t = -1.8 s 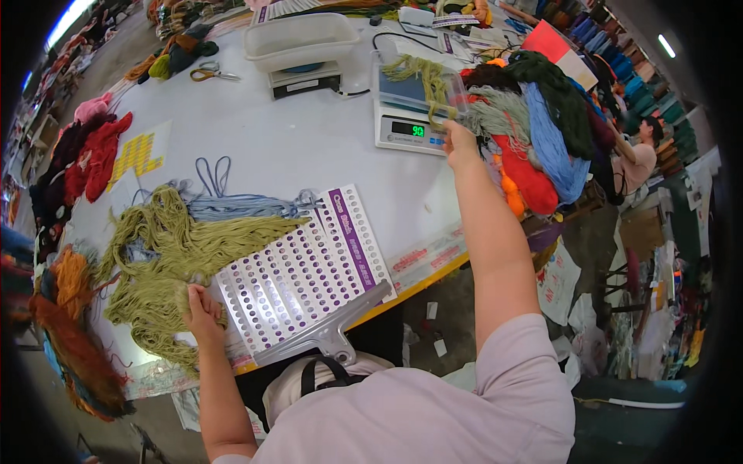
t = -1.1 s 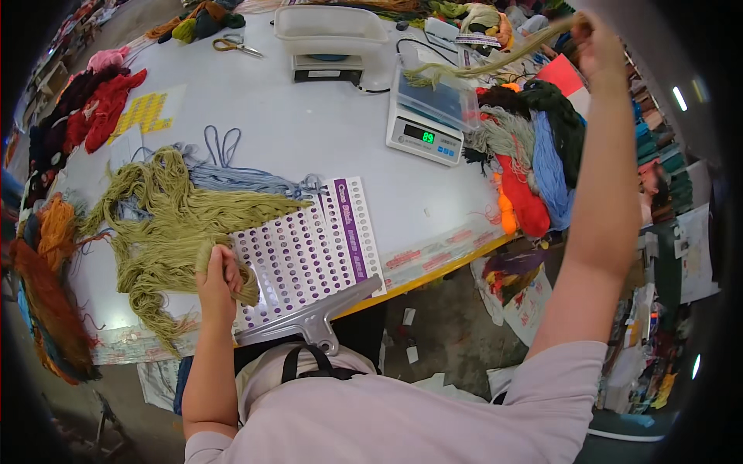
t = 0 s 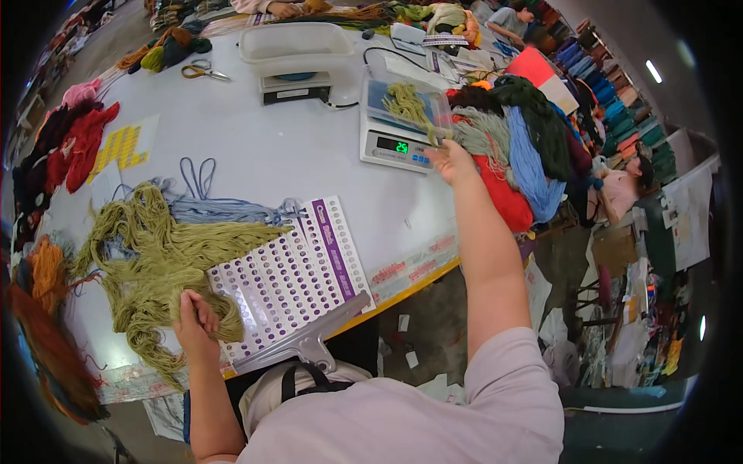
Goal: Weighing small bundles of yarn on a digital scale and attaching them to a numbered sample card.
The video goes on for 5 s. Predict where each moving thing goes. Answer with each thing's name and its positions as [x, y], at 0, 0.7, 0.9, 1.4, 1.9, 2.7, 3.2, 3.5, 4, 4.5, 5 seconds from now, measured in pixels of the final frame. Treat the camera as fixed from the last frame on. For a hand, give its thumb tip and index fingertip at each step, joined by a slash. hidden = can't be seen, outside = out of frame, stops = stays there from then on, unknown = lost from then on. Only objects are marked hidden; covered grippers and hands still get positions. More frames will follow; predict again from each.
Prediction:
small olive-green yarn bundle: [409, 107] [410, 105] [406, 107] [340, 208] [302, 269] [300, 278] [310, 258] [408, 218] [467, 228] [403, 215] [402, 213]
large olive-green yarn skein: [168, 302] [167, 306] [164, 311] [200, 310] [193, 325] [192, 328] [190, 323] [174, 310] [143, 283] [185, 269] [188, 269]
left hand: [183, 293]/[196, 301] [165, 298]/[179, 302] [160, 307]/[173, 306] [291, 267]/[302, 254] [286, 301]/[266, 244] [284, 311]/[280, 257] [267, 302]/[280, 254] [126, 275]/[121, 284] [67, 253]/[68, 238] [309, 228]/[310, 224] [309, 222]/[309, 223]
right hand: [443, 139]/[436, 144] [442, 142]/[444, 148] [434, 139]/[436, 146] [305, 284]/[315, 285] [307, 297]/[300, 306] [306, 303]/[295, 308] [327, 276]/[323, 281] [510, 164]/[507, 169] [516, 137]/[504, 132] [318, 216]/[318, 220] [318, 227]/[319, 223]

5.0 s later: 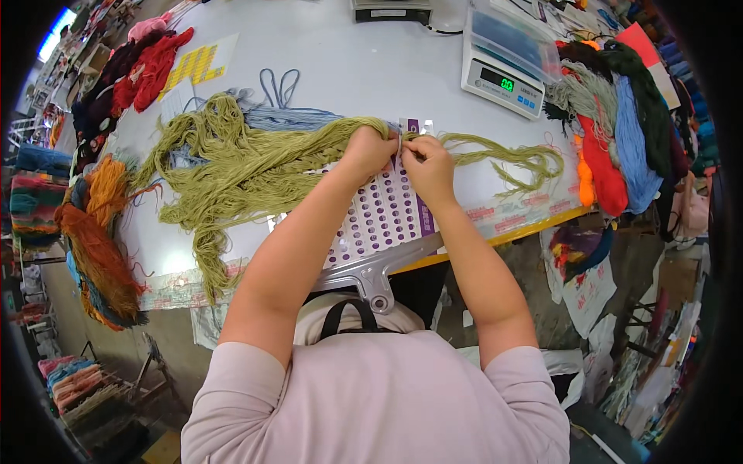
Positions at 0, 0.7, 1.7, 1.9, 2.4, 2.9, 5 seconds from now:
small olive-green yarn bundle: [499, 153] [467, 155] [356, 155] [345, 152] [323, 146] [299, 139] hidden
large olive-green yarn skein: [255, 180] [257, 178] [244, 182] [245, 185] [233, 191] [210, 178] [100, 251]
left hand: [397, 144]/[397, 146] [358, 117]/[368, 114] [304, 162]/[294, 168] [280, 150]/[275, 164] [242, 144]/[247, 149] [170, 138]/[160, 119] unknown
right hand: [406, 151]/[408, 147] [407, 152]/[406, 128] [411, 142]/[414, 139] [412, 142]/[415, 141] [410, 139]/[412, 137] [398, 133]/[396, 132] [115, 306]/[118, 298]

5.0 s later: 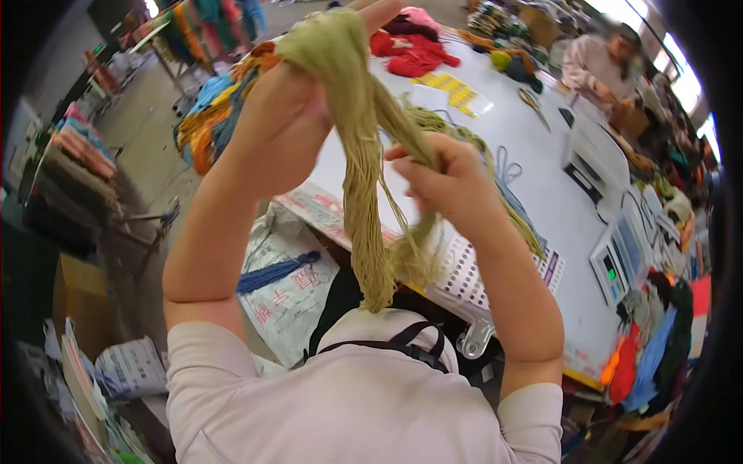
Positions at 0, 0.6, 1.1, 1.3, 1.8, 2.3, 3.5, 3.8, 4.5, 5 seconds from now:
large olive-green yarn skein: [354, 116] [332, 191] [242, 232] [214, 231] [243, 254] [276, 268] [282, 231] stops
large rust-orange yarn skein: [261, 117] [261, 117] [261, 117] [261, 117] [261, 117] [261, 117] [278, 105] [338, 185] [394, 227] [381, 226]
left hand: [359, 96]/[383, 17] [267, 212]/[296, 192] [132, 218]/[133, 207] [160, 218]/[160, 213] [233, 261]/[231, 258] [323, 249]/[319, 244] [281, 50]/[284, 41] [379, 196]/[383, 192] [353, 224]/[358, 212] [412, 214]/[425, 184]
right hand: [397, 163]/[391, 161] [334, 180]/[330, 180] [334, 224]/[325, 203] [387, 221]/[380, 210] [449, 237]/[447, 228] [458, 254]/[458, 248] [458, 254]/[460, 241] [388, 227]/[406, 188] [441, 219]/[466, 191] [425, 224]/[433, 195]

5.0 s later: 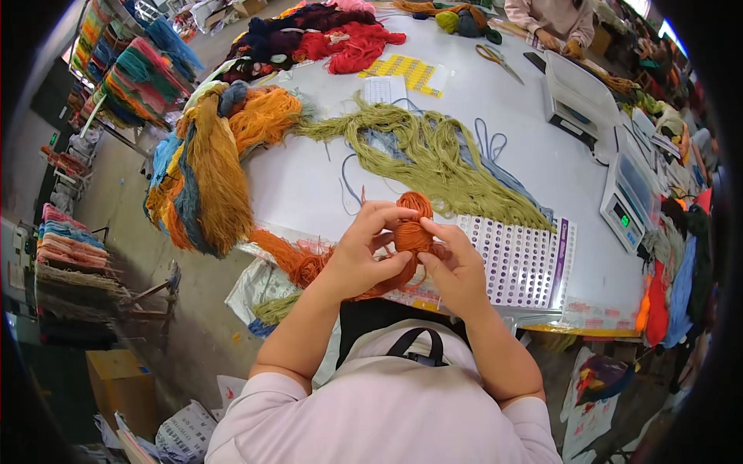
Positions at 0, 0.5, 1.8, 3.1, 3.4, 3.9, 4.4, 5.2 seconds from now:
large rust-orange yarn skein: [377, 258] [381, 262] [394, 248] [404, 214] [413, 231] [393, 208] [361, 127] [263, 142]
left hand: [405, 250]/[412, 213] [399, 226]/[397, 212] [403, 223]/[400, 212] [359, 249]/[367, 244] [385, 242]/[382, 178] [381, 193]/[389, 205] [251, 133]/[274, 137] [206, 45]/[281, 17]
right hand: [423, 254]/[424, 221] [414, 249]/[421, 212] [439, 245]/[439, 229] [487, 189]/[475, 176] [452, 195]/[437, 175] [454, 166]/[413, 149] [472, 214]/[434, 167] [390, 134]/[371, 100]

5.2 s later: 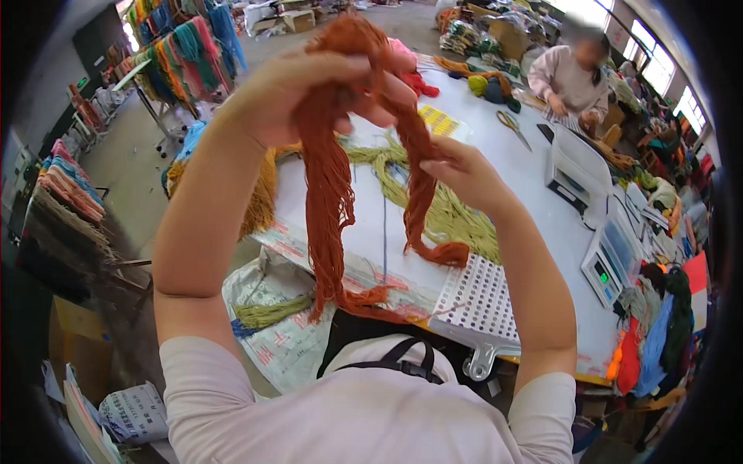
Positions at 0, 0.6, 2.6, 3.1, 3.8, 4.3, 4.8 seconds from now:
large rust-orange yarn skein: [337, 139] [337, 172] [252, 115] [351, 221] [365, 231] [370, 232] [375, 226]
small rust-orange yarn bundle: hidden hidden hidden hidden [426, 264] [434, 264] [442, 262]
left hand: [361, 57]/[399, 60] [341, 68]/[363, 78] outside [415, 239]/[438, 249] [406, 248]/[421, 246] [416, 253]/[434, 244] [437, 270]/[441, 230]
right hand: [427, 161]/[418, 134] [440, 180]/[442, 176] [389, 196]/[391, 186] [423, 267]/[421, 265] [433, 273]/[428, 274] [427, 277]/[425, 276] [439, 275]/[436, 274]

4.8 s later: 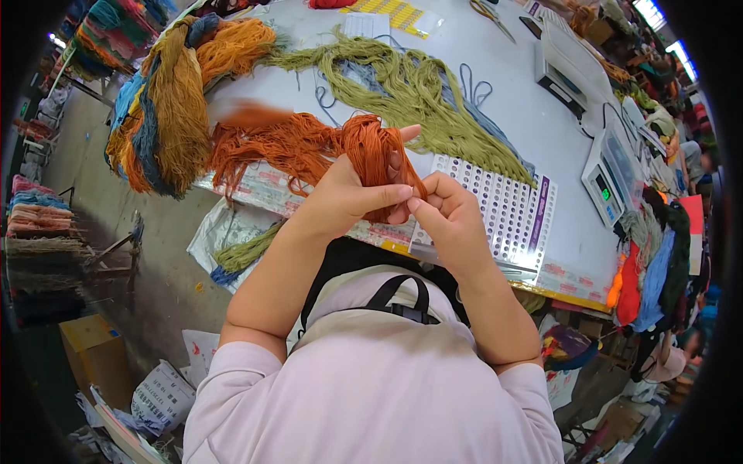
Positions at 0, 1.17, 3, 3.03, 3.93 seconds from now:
large rust-orange yarn skein: [313, 145] [281, 177] [296, 139] [296, 139] [307, 134]
small rust-orange yarn bundle: [416, 181] [556, 211] [616, 157] stops
left hand: [407, 197]/[410, 137] [134, 112]/[131, 123] [350, 104]/[360, 111] [345, 105]/[356, 112] [291, 107]/[305, 107]
right hand: [414, 199]/[409, 198] [640, 244]/[637, 240] [640, 192]/[640, 194] [630, 196]/[627, 199] [631, 211]/[624, 214]

